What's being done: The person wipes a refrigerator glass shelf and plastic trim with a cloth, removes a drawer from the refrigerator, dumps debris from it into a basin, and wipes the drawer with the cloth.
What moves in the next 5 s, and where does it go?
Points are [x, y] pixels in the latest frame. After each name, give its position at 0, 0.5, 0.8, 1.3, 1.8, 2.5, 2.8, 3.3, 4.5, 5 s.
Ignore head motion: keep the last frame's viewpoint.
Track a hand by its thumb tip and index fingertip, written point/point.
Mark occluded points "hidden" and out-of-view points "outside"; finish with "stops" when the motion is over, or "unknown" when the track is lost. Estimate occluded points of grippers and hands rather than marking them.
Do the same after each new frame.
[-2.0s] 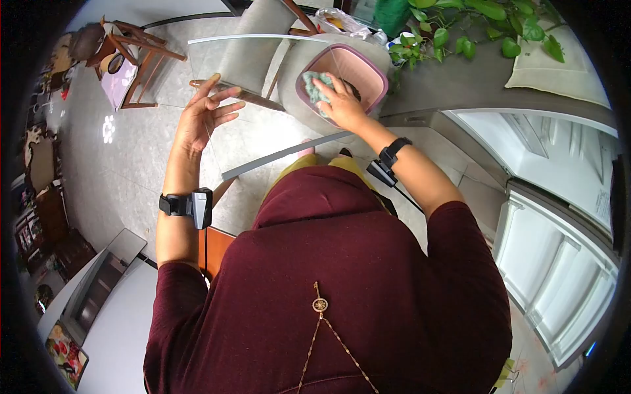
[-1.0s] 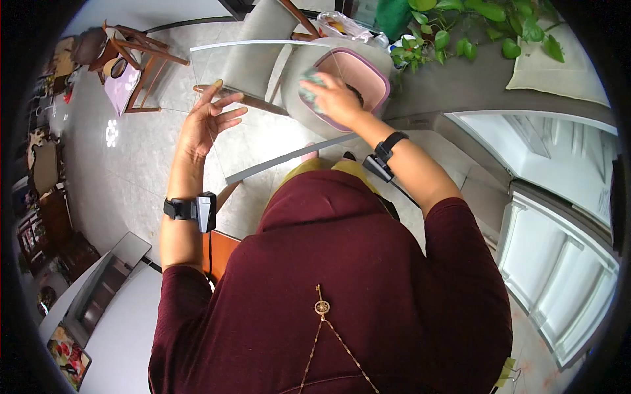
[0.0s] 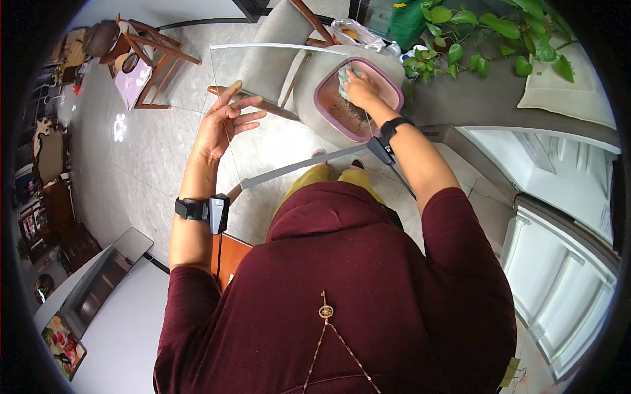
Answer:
green cleaning cloth: [346, 82] [262, 82] [342, 80] [254, 114] [328, 87] [383, 99] [379, 89] [359, 86] [371, 88] [311, 131]
glass fridge shelf with trim: [286, 103] [288, 104] [287, 105] [287, 105] [288, 90] [287, 80] [285, 90] [301, 102] [282, 85] [328, 129]
left hand: [237, 111]/[243, 84] [237, 110]/[242, 84] [238, 109]/[243, 84] [224, 87]/[238, 80] [223, 76]/[243, 67] [220, 74]/[236, 64] [209, 88]/[224, 78] [222, 100]/[237, 88] [212, 81]/[227, 72] [260, 141]/[268, 124]
right hand: [344, 82]/[345, 69] [273, 99]/[257, 80] [337, 82]/[338, 68] [275, 140]/[251, 119] [329, 106]/[324, 83] [383, 101]/[381, 86] [383, 97]/[380, 80] [364, 92]/[354, 75] [375, 94]/[366, 78] [339, 142]/[314, 135]

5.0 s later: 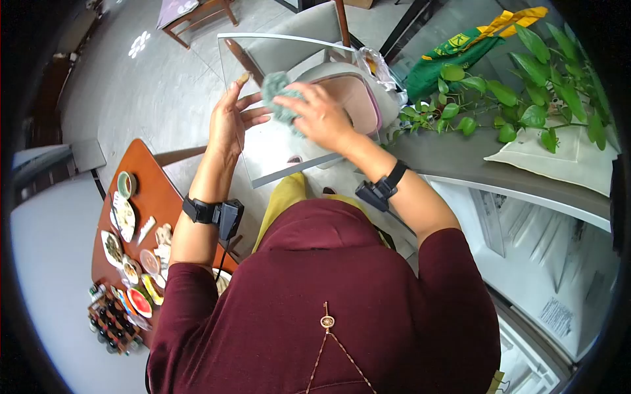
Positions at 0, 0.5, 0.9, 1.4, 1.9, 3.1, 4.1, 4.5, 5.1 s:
green cleaning cloth: [279, 98] [277, 151] [275, 127] [231, 228] [329, 170] [313, 249] [366, 211] [393, 230] [413, 273]
glass fridge shelf with trim: [294, 103] [292, 182] [262, 224] [264, 247] [275, 271] [270, 257] [281, 246] [298, 232] [362, 251]
left hand: [234, 82]/[249, 78] [236, 173]/[247, 156] [216, 227]/[227, 202] [213, 257]/[222, 232] [218, 285]/[228, 259] [217, 284]/[219, 263] [209, 300]/[212, 274] [207, 275]/[217, 246] [263, 253]/[282, 226]
right hand: [298, 120]/[279, 100] [285, 156]/[267, 143] [278, 125]/[265, 112] [244, 235]/[222, 229] [331, 174]/[327, 157] [325, 254]/[307, 250] [365, 201]/[358, 203] [396, 217]/[384, 219] [421, 271]/[416, 259]

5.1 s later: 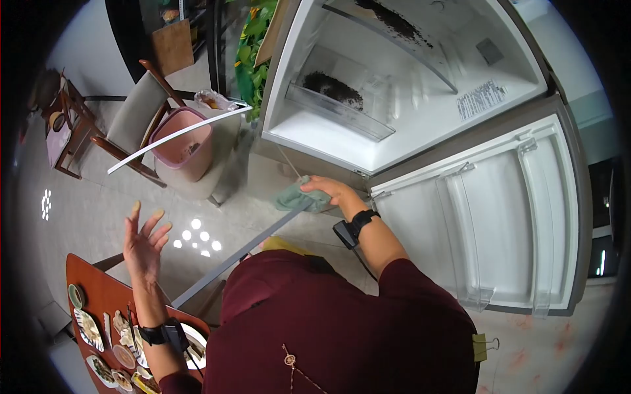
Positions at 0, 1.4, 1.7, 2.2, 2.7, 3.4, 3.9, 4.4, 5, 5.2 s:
green cleaning cloth: [301, 197] [382, 204] [388, 205] [382, 203] [381, 179] [385, 166] [383, 158] [381, 127] [373, 111] [354, 105]
glass fridge shelf with trim: [212, 192] [348, 140] [355, 139] [360, 129] [373, 118] [376, 108] [370, 99] [363, 84] [370, 66] [374, 66]
left hand: [124, 217]/[139, 202] [285, 92]/[300, 97] [301, 88]/[315, 94] [299, 80]/[311, 86] [300, 71]/[315, 77] [300, 70]/[315, 74] [296, 66]/[309, 76] [290, 100]/[302, 106] [279, 114]/[287, 117] [286, 103]/[294, 106]
right hand: [301, 187]/[296, 186] [402, 199]/[387, 192] [412, 206]/[394, 193] [404, 205]/[386, 194] [399, 177]/[386, 166] [402, 166]/[391, 156] [400, 156]/[389, 147] [399, 124]/[389, 117] [390, 100]/[378, 100] [369, 92]/[360, 93]

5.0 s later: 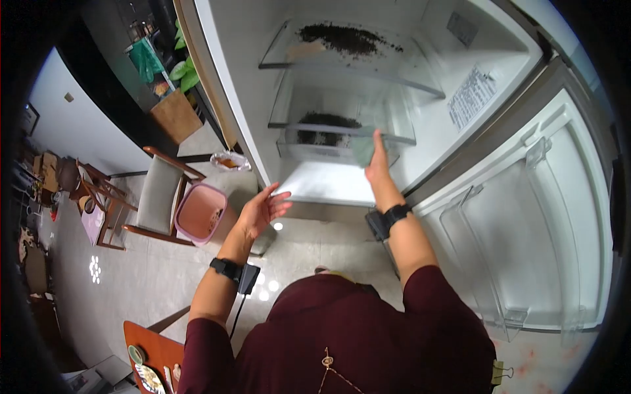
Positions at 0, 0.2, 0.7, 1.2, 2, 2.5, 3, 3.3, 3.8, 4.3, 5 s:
green cleaning cloth: [365, 147] [341, 150] [341, 142] [337, 157] [345, 163] [340, 175] [342, 180] [362, 158] [396, 118] [312, 138] [341, 167]
small beige block: [307, 49] [307, 49] [307, 49] [307, 49] [311, 50] [330, 89] [299, 103] [297, 104] [298, 104] [298, 104] hidden
left hand: [268, 188]/[279, 184] [268, 178]/[280, 174] [287, 128]/[302, 125] [301, 65]/[314, 71] [309, 69]/[306, 52] [308, 98]/[319, 87] [295, 105]/[296, 96] [308, 132]/[309, 115] [305, 135]/[307, 115] [300, 135]/[306, 114] [330, 73]/[331, 76]
right hand: [377, 130]/[368, 131] [351, 132]/[345, 133] [351, 121]/[347, 128] [343, 137]/[334, 144] [353, 145]/[344, 150] [346, 156]/[338, 161] [349, 161]/[339, 166] [367, 146]/[366, 147] [387, 119]/[393, 114] [310, 151]/[309, 143] [344, 155]/[348, 153]

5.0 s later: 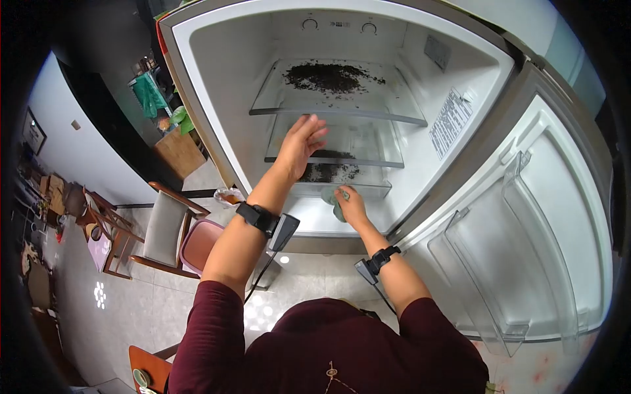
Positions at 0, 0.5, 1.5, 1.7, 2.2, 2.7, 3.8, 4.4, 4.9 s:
green cleaning cloth: [334, 202] [338, 194] [384, 135] [385, 134] [388, 147] [399, 184] [397, 248] [394, 279] [404, 281]
glass fridge shelf with trim and dark debris: [333, 85] [335, 86] [336, 87] [335, 86] [332, 97] [333, 116] [332, 155] [339, 191] [318, 255]
left hand: [312, 116]/[317, 117] [311, 98]/[313, 92] [313, 102]/[306, 94] [314, 104]/[302, 95] [312, 121]/[301, 108] [309, 152]/[297, 132] [295, 212]/[284, 177] [286, 272]/[277, 225] [253, 348]/[249, 301]
right hand: [336, 190]/[340, 188] [341, 186]/[343, 183] [406, 114]/[400, 112] [405, 113]/[400, 111] [408, 134]/[407, 126] [418, 168]/[416, 156] [416, 231]/[415, 215] [396, 277]/[411, 251] [408, 274]/[418, 255]

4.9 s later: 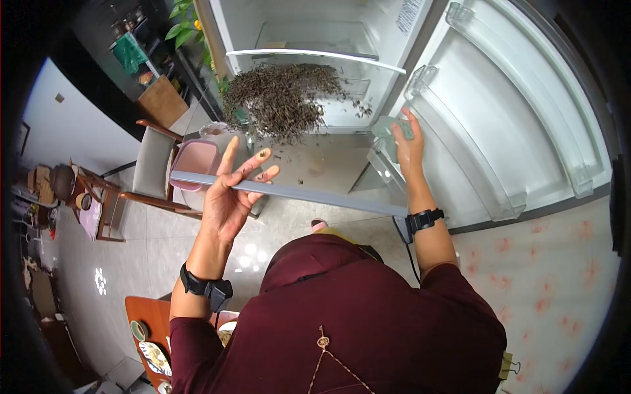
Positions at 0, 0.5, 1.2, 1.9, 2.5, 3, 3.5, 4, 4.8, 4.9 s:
green cleaning cloth: [391, 136] [352, 138] [285, 184] [234, 186] [234, 191] [239, 183] [243, 175] [243, 179] [253, 175] [260, 173]
glass fridge shelf with trim and dark debris: [306, 118] [258, 167] [200, 196] [191, 190] [201, 179] [207, 186] [205, 188] [203, 191] [205, 195] [208, 197]
left hand: [241, 176]/[239, 138] [214, 233]/[207, 197] [190, 256]/[175, 239] [153, 217]/[157, 204] [168, 207]/[172, 200] [171, 214]/[177, 209] [171, 209]/[179, 206] [172, 210]/[180, 206] [172, 213]/[183, 212] [172, 212]/[183, 212]
right hand: [394, 126]/[401, 111] [353, 125]/[350, 116] [275, 158]/[272, 178] [227, 174]/[219, 166] [228, 179]/[227, 170] [271, 182]/[266, 184] [233, 169]/[232, 173] [233, 174]/[234, 179] [237, 173]/[245, 178] [242, 167]/[251, 169]

